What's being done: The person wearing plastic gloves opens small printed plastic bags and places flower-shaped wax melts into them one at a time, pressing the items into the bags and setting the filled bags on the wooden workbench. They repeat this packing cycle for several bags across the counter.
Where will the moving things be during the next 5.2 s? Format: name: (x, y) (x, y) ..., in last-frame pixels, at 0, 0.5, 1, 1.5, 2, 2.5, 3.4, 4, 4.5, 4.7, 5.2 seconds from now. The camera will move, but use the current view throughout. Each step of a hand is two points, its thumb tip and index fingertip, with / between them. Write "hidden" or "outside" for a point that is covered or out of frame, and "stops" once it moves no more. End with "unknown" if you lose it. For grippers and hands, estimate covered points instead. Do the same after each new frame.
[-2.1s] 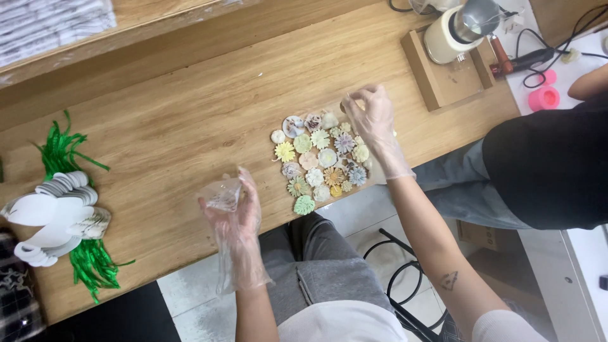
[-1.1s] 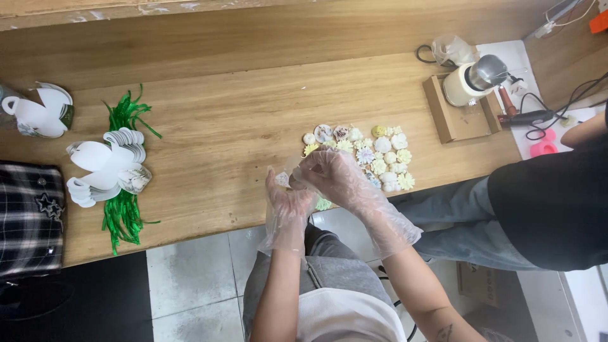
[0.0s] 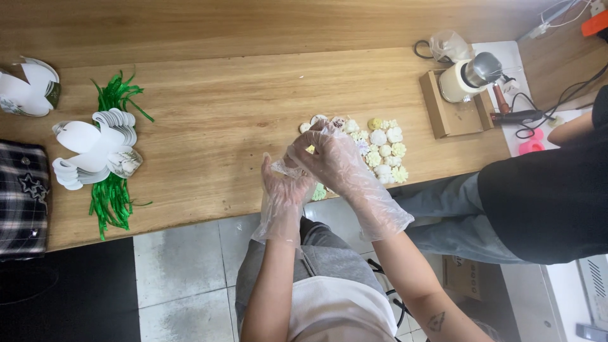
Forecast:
small printed plastic bag: (286, 168) (284, 166) (284, 159) (286, 157) (298, 152) (309, 154) (343, 168) (337, 183) (348, 183) (333, 165) (344, 179)
left hand: (263, 154)/(294, 144) (264, 154)/(297, 149) (264, 154)/(292, 148) (266, 149)/(292, 143) (274, 143)/(305, 144) (282, 144)/(313, 143) (322, 157)/(325, 144) (303, 166)/(316, 154) (328, 167)/(327, 154) (313, 155)/(315, 146) (334, 158)/(333, 151)
right hand: (291, 154)/(293, 156) (297, 163)/(299, 163) (295, 162)/(298, 159) (298, 162)/(306, 161) (326, 177)/(328, 140) (311, 172)/(318, 130) (369, 149)/(370, 155) (372, 162)/(372, 167) (376, 161)/(376, 171) (391, 152)/(389, 160) (359, 169)/(367, 164)

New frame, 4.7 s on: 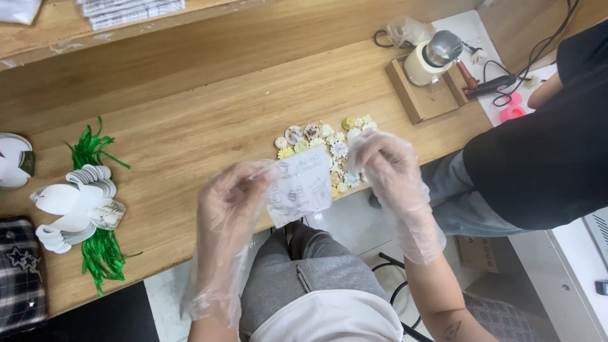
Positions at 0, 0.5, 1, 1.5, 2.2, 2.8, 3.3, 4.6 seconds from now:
small printed plastic bag: (300, 185) (315, 196) (314, 184) (291, 169) (315, 196) (311, 190) (310, 194) (292, 195)
pinkish-brown flower wax melt: hidden hidden hidden (305, 170) (324, 193) (318, 190) (317, 195) (294, 197)
left hand: (278, 180)/(278, 171) (297, 180)/(293, 174) (284, 179)/(279, 173) (281, 181)/(295, 167) (295, 194)/(305, 190) (320, 206)/(311, 187) (324, 214)/(314, 194) (277, 199)/(286, 196)
right hand: (359, 157)/(359, 166) (330, 181)/(337, 174) (339, 171)/(343, 167) (303, 213)/(300, 202) (328, 171)/(326, 179) (332, 166)/(329, 178) (324, 176)/(328, 184) (311, 183)/(308, 190)

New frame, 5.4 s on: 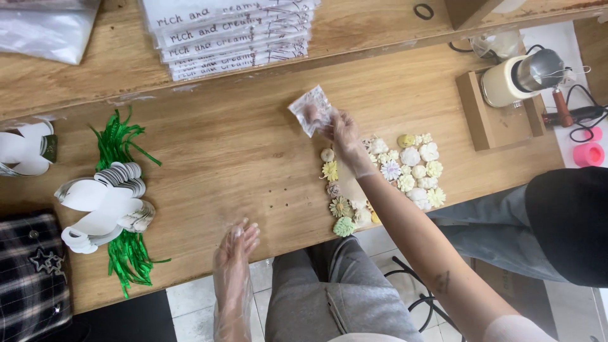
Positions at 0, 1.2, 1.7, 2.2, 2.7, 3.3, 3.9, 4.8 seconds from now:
small printed plastic bag: (313, 110) (295, 105) stops
pinkish-brown flower wax melt: (312, 112) (295, 106) stops
small printed plastic bag: hidden hidden hidden hidden hidden hidden (140, 2) outside
left hand: (237, 232)/(245, 222) (242, 252)/(248, 242) (230, 299)/(226, 283) unknown
right hand: (334, 110)/(329, 113) (325, 142)/(322, 135) (368, 215)/(365, 202) (376, 233)/(371, 218) (351, 245)/(345, 225) (182, 88)/(149, 33) (201, 63)/(198, 32) (214, 17)/outside

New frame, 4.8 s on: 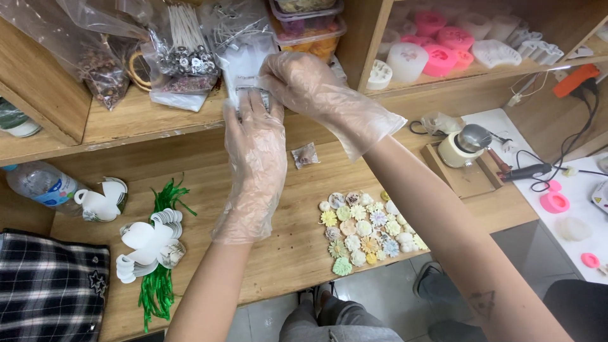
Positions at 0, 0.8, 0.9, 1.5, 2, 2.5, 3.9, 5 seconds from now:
small printed plastic bag: (249, 76) (373, 115) (376, 144) (363, 197) (348, 215) (362, 244) (349, 256) (341, 258)
left hand: (237, 123)/(255, 93) (275, 146)/(277, 103) (288, 158)/(284, 120) (342, 225)/(310, 192) (355, 235)/(356, 226) (362, 255)/(360, 249) (324, 278)/(338, 248) (329, 245)/(336, 249)
right hand: (266, 82)/(268, 76) (405, 117)/(408, 115) (409, 147)/(410, 144) (391, 208)/(394, 204) (381, 237)/(374, 230) (379, 255)/(378, 227) (390, 243)/(384, 231) (379, 269)/(370, 242)

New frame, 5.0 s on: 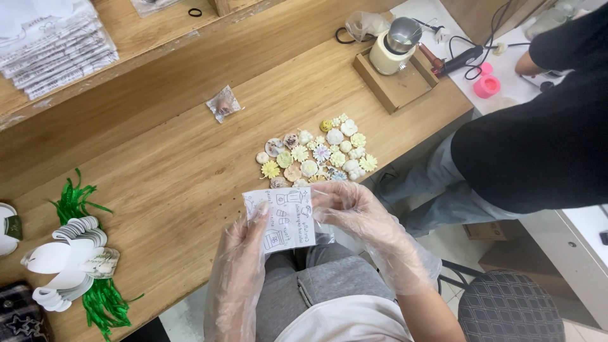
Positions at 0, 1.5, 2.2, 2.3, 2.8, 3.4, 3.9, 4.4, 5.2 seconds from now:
small printed plastic bag: (280, 219) (277, 208) (288, 210) (290, 211) (290, 183) (282, 196) (274, 198) (287, 193) (292, 205)
left hand: (262, 210)/(274, 210) (263, 197)/(276, 198) (274, 199)/(289, 203) (277, 199)/(292, 202) (323, 226)/(282, 183) (296, 210)/(250, 176) (275, 212)/(239, 174) (293, 200)/(245, 176) (284, 217)/(269, 178)
right hand: (322, 218)/(309, 192) (315, 216)/(303, 196) (308, 207)/(301, 195) (307, 210)/(299, 195) (314, 193)/(316, 192) (292, 217)/(293, 205) (298, 212)/(297, 201) (291, 218)/(296, 210) (306, 210)/(307, 207)

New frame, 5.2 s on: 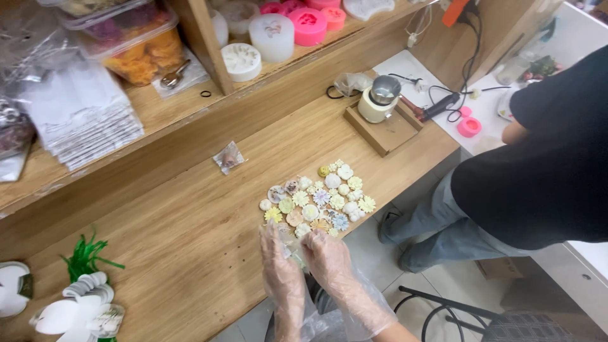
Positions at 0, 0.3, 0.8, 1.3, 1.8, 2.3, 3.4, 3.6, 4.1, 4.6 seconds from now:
small printed plastic bag: (290, 245) (297, 251) (386, 106) (362, 134) outside outside (254, 233) (255, 233) (245, 240) (240, 244)
left hand: (283, 258)/(267, 221) (284, 263)/(273, 227) (278, 290)/(254, 265) (221, 284)/(194, 271) (229, 263)/(197, 251) (227, 259)/(190, 248) (290, 257)/(236, 238) (282, 257)/(235, 235) (270, 247)/(219, 239) (246, 242)/(226, 225)
right hand: (304, 249)/(305, 246) (306, 246)/(310, 245) (422, 118)/(418, 110) (382, 149)/(384, 147) (258, 336)/(255, 334) outside (275, 245)/(274, 235) (278, 246)/(273, 236) (268, 260)/(269, 252) (268, 266)/(267, 250)

